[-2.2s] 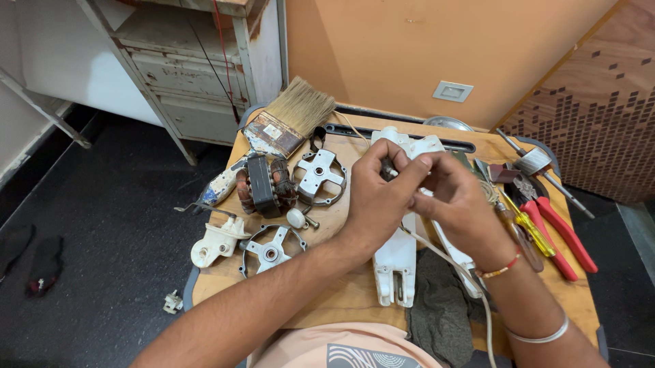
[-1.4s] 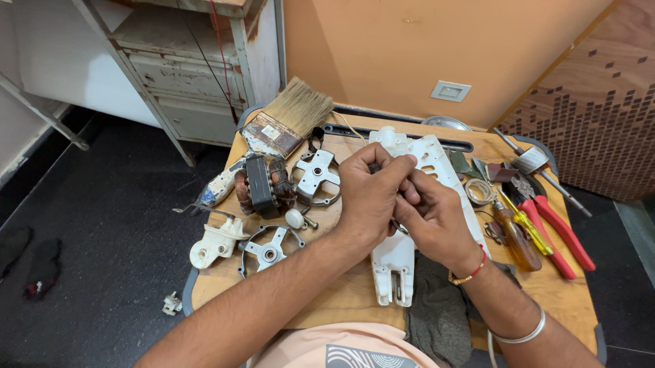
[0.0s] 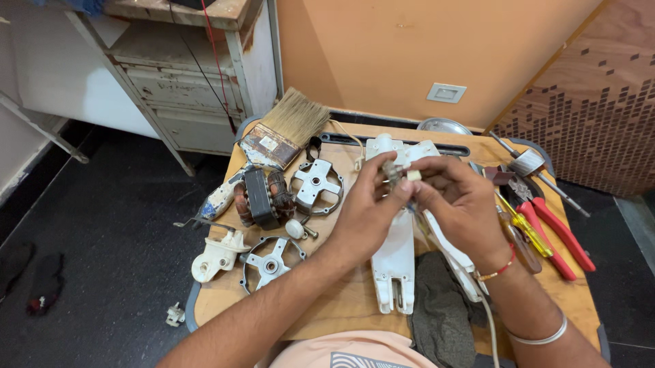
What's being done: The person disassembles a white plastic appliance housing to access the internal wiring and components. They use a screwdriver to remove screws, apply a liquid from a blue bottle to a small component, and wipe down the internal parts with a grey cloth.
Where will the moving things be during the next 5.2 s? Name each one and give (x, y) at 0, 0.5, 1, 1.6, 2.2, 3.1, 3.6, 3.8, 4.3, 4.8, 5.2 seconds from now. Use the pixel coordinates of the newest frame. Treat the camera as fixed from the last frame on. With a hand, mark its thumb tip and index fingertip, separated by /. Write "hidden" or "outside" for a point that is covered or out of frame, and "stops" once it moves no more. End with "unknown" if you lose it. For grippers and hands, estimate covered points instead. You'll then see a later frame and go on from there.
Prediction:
clear push-button switch block with wires: (399, 184) (394, 192) (391, 192) (389, 191) (387, 193) (388, 190) (390, 192) (392, 191) (379, 190) (393, 193) (385, 191)
cream plastic switch buttons: (413, 176) (404, 185) (402, 187) (404, 188) (415, 185) (410, 188) (409, 192) (410, 192) (457, 193) (408, 206) (454, 194)
left hand: (407, 183)/(397, 155) (393, 191)/(392, 168) (390, 191)/(385, 174) (389, 190)/(386, 168) (392, 190)/(386, 175) (386, 191)/(381, 170) (387, 189)/(383, 170) (391, 190)/(386, 171) (375, 181)/(370, 164) (392, 189)/(389, 168) (384, 185)/(381, 168)
right hand: (413, 187)/(412, 165) (407, 199)/(403, 175) (408, 194)/(408, 176) (414, 203)/(412, 189) (424, 194)/(423, 188) (412, 206)/(416, 183) (411, 208)/(416, 188) (413, 209)/(418, 190) (424, 199)/(436, 188) (396, 217)/(416, 203) (472, 176)/(458, 187)

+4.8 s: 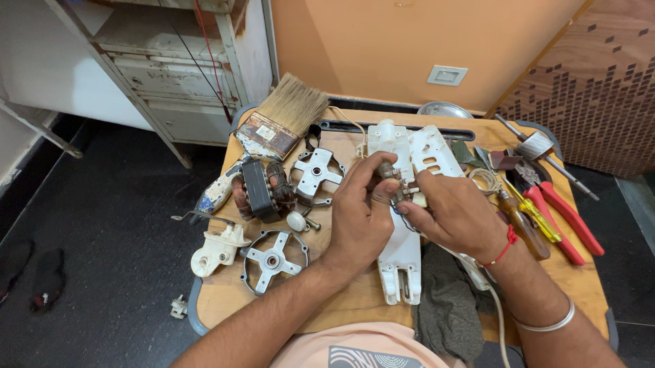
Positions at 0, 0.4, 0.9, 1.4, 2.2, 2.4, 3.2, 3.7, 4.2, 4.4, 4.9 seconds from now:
clear push-button switch block with wires: (397, 184) (390, 182) (407, 200) (396, 211) (421, 224) stops
cream plastic switch buttons: (419, 198) (470, 185) (495, 181) (458, 213) hidden hidden (475, 219) stops
blue flip-top bottle: hidden hidden hidden hidden (228, 273) (228, 273) (190, 278) (176, 280) (98, 165) (333, 189) (481, 242)
left hand: (397, 179)/(394, 157) (388, 176)/(385, 158) (402, 209)/(397, 192) (390, 221)/(392, 200) (221, 119)/(215, 120) (252, 140)/(246, 139) (248, 248)/(244, 244) (163, 265)/(141, 271) (108, 122)/(75, 118) (360, 169)/(315, 133) (550, 186)/(489, 168)
right hand: (401, 208)/(421, 194) (480, 164)/(466, 176) (475, 191)/(467, 187) (457, 227)/(452, 201) (507, 268)/(515, 245) (558, 286)/(579, 273) (557, 275)/(563, 262) (495, 250)/(500, 240) (476, 232)/(482, 214) (452, 268)/(477, 196) (455, 292)/(480, 206)

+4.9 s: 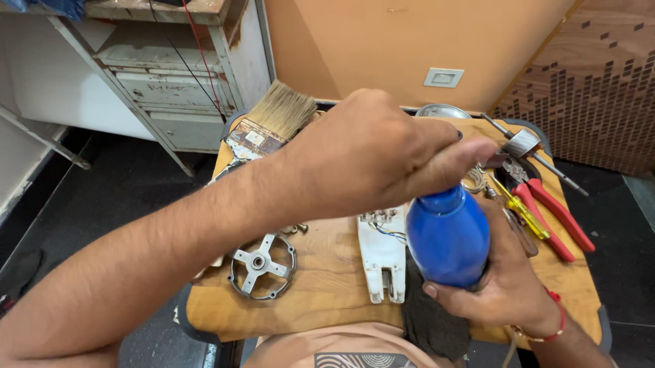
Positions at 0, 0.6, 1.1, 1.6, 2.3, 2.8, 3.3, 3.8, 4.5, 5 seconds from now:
clear push-button switch block with wires: (379, 216) (379, 216) (365, 205) (369, 213) (350, 214) (335, 205) (335, 207) (333, 208) (334, 212) (342, 206)
blue flip-top bottle: (447, 233) (482, 205) (471, 199) (449, 179) (451, 176) (453, 183) (456, 186) (460, 182) (460, 186) (463, 187)
left hand: (488, 172)/(441, 160) (366, 223)/(357, 186) (353, 199)/(352, 191) (357, 189)/(377, 190) (370, 203)/(376, 191) (370, 210)/(370, 196) (376, 221)/(368, 199) (374, 221)/(368, 201) (382, 230)/(372, 207) (377, 221)/(372, 201)
right hand: (433, 286)/(453, 200) (459, 257)/(492, 181) (466, 238)/(479, 166) (467, 211)/(454, 141) (479, 203)/(456, 137) (483, 205)/(457, 140) (493, 208)/(460, 143) (498, 202)/(467, 137) (495, 207)/(464, 142) (488, 215)/(468, 145)

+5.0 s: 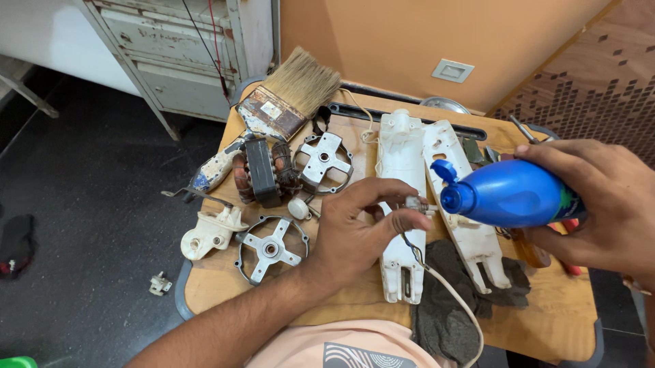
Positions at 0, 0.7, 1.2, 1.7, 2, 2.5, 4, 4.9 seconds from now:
blue flip-top bottle: (512, 194) (505, 195) (506, 195) (503, 196) (506, 195) (517, 201) (505, 210) (502, 207)
left hand: (423, 222)/(414, 198) (417, 207)/(409, 187) (415, 206)/(406, 186) (414, 206)/(406, 185) (412, 203)/(405, 186) (413, 203)/(403, 183) (419, 201)/(407, 181) (427, 202)/(413, 184)
right hand: (527, 226)/(526, 149) (528, 224)/(520, 152) (538, 224)/(522, 152) (537, 225)/(519, 155) (536, 225)/(522, 154) (536, 232)/(528, 156) (530, 239)/(515, 170) (534, 234)/(510, 165)

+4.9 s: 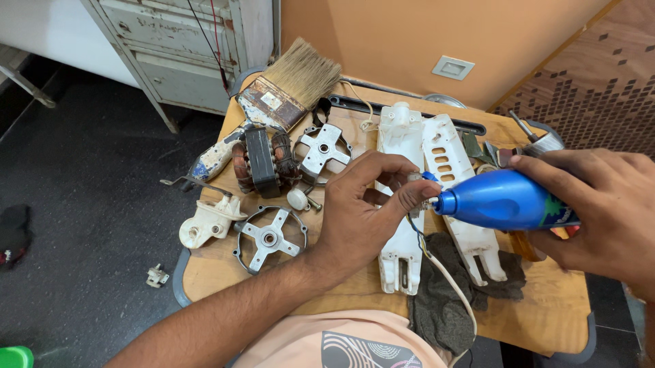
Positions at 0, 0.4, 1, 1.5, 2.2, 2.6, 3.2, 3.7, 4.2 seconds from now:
clear push-button switch block with wires: (420, 196) (421, 197) (406, 174) (417, 183) (398, 181) (407, 186) (410, 186) (409, 184) (392, 183)
blue flip-top bottle: (505, 200) (509, 201) (572, 203) (579, 213) (598, 201) (591, 206) (590, 210) stops
left hand: (431, 193)/(417, 176) (418, 185)/(408, 172) (371, 153)/(384, 154) (385, 156)/(402, 157) (369, 157)/(389, 156) (392, 165)/(397, 161) (398, 173)/(395, 162) (394, 172)/(387, 161) (409, 183)/(397, 163)
right hand: (536, 228)/(514, 158) (529, 230)/(517, 159) (538, 243)/(584, 171) (532, 248)/(586, 179) (534, 240)/(572, 182) (529, 246)/(565, 185) (527, 247)/(563, 189) (524, 249)/(560, 189) (525, 249)/(567, 186)

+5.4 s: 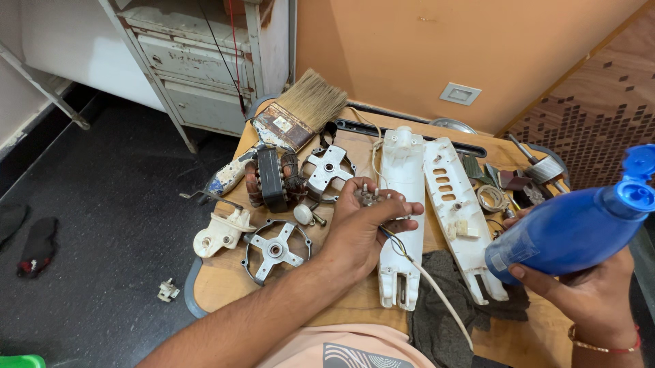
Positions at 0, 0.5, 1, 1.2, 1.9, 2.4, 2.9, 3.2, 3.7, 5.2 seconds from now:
clear push-button switch block with wires: (381, 200) (392, 212) (390, 210) (390, 210) (387, 216) (390, 213) (389, 212) (385, 209) (378, 203) (387, 212)
left hand: (402, 202)/(376, 187) (397, 192)/(382, 184) (398, 198)/(381, 188) (398, 195)/(379, 186) (373, 183)/(379, 190) (368, 183)/(379, 188) (381, 186)/(379, 184) (392, 197)/(379, 181) (398, 199)/(373, 181) (384, 189)/(381, 177)
right hand: (511, 265)/(543, 209) (509, 266)/(543, 208) (513, 266)/(544, 211) (514, 266)/(546, 210) (512, 267)/(540, 214) (516, 268)/(534, 224) stops

